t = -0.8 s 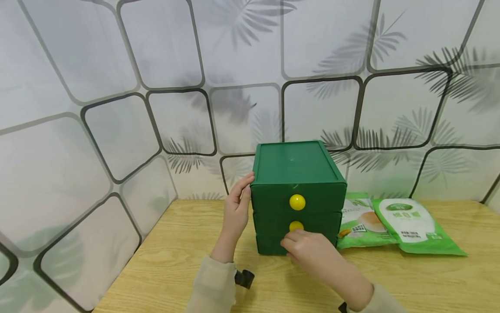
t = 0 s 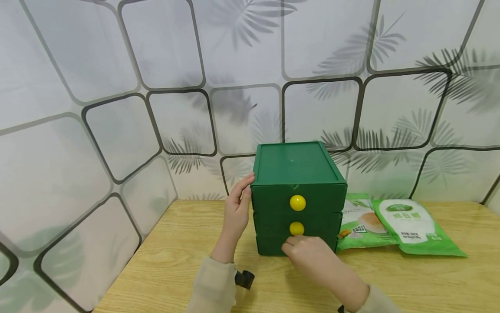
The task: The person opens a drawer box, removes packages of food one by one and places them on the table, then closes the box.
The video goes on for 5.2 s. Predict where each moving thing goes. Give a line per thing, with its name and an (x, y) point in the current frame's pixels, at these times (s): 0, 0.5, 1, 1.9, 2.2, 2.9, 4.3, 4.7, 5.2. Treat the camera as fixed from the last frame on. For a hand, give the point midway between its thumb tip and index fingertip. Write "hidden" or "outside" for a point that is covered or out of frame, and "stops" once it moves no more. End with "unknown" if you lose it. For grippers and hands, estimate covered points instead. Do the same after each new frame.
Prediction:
green bottom drawer with yellow knob: (296, 246) (296, 246) (296, 246) (296, 247) (297, 247) (297, 249) (298, 256) (299, 260) (301, 265)
right hand: (290, 253) (293, 255) (295, 255) (297, 257) (297, 259) (298, 257) (296, 270) (297, 276) (298, 287)

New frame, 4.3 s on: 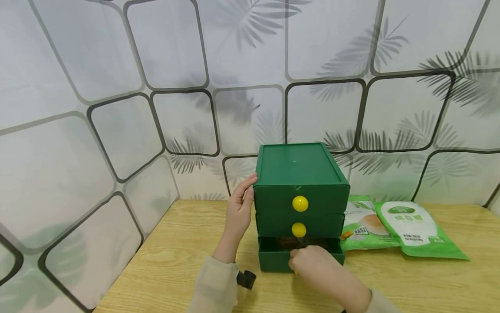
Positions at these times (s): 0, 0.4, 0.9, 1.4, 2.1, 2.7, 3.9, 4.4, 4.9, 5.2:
green bottom drawer with yellow knob: (300, 257) (301, 261) (302, 266) (303, 270) (304, 276) (305, 279) hidden (306, 286) stops
right hand: (298, 271) (299, 277) (300, 288) (298, 301) outside outside unknown

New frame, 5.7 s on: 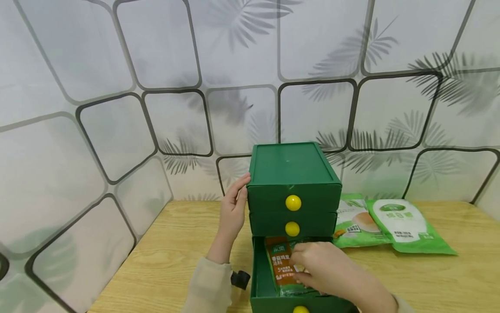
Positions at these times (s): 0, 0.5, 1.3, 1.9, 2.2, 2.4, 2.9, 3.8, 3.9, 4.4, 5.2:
green and brown soup mix packet: (298, 264) (298, 264) (298, 264) (298, 264) (298, 264) (298, 264) (292, 265) (285, 266) (284, 266) (281, 267) (280, 268)
right hand: (292, 276) (293, 273) (303, 265) (308, 264) (308, 268) (308, 271) (307, 283) (301, 276) (301, 275) (296, 270) (299, 264)

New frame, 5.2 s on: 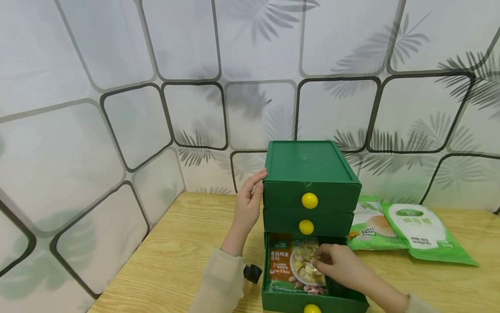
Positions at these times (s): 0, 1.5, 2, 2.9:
right hand: (311, 263) (311, 253) stops

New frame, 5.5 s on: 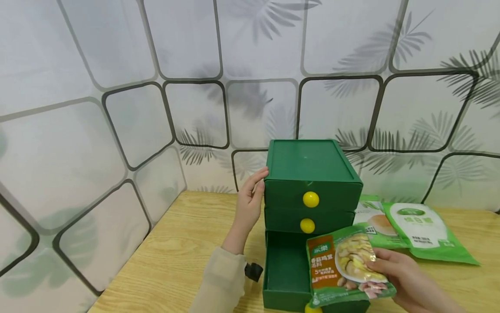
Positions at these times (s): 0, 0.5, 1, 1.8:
green and brown soup mix packet: (348, 265) (366, 268) (380, 269) (404, 271)
right hand: (359, 254) (374, 256) unknown

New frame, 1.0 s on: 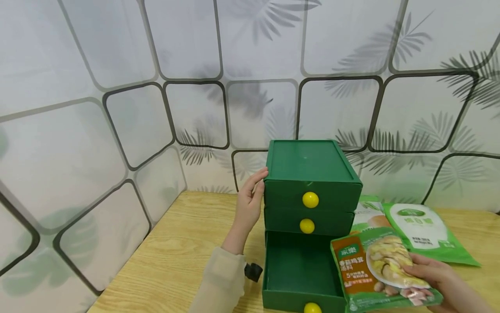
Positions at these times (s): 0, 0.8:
green and brown soup mix packet: (379, 270) (403, 272)

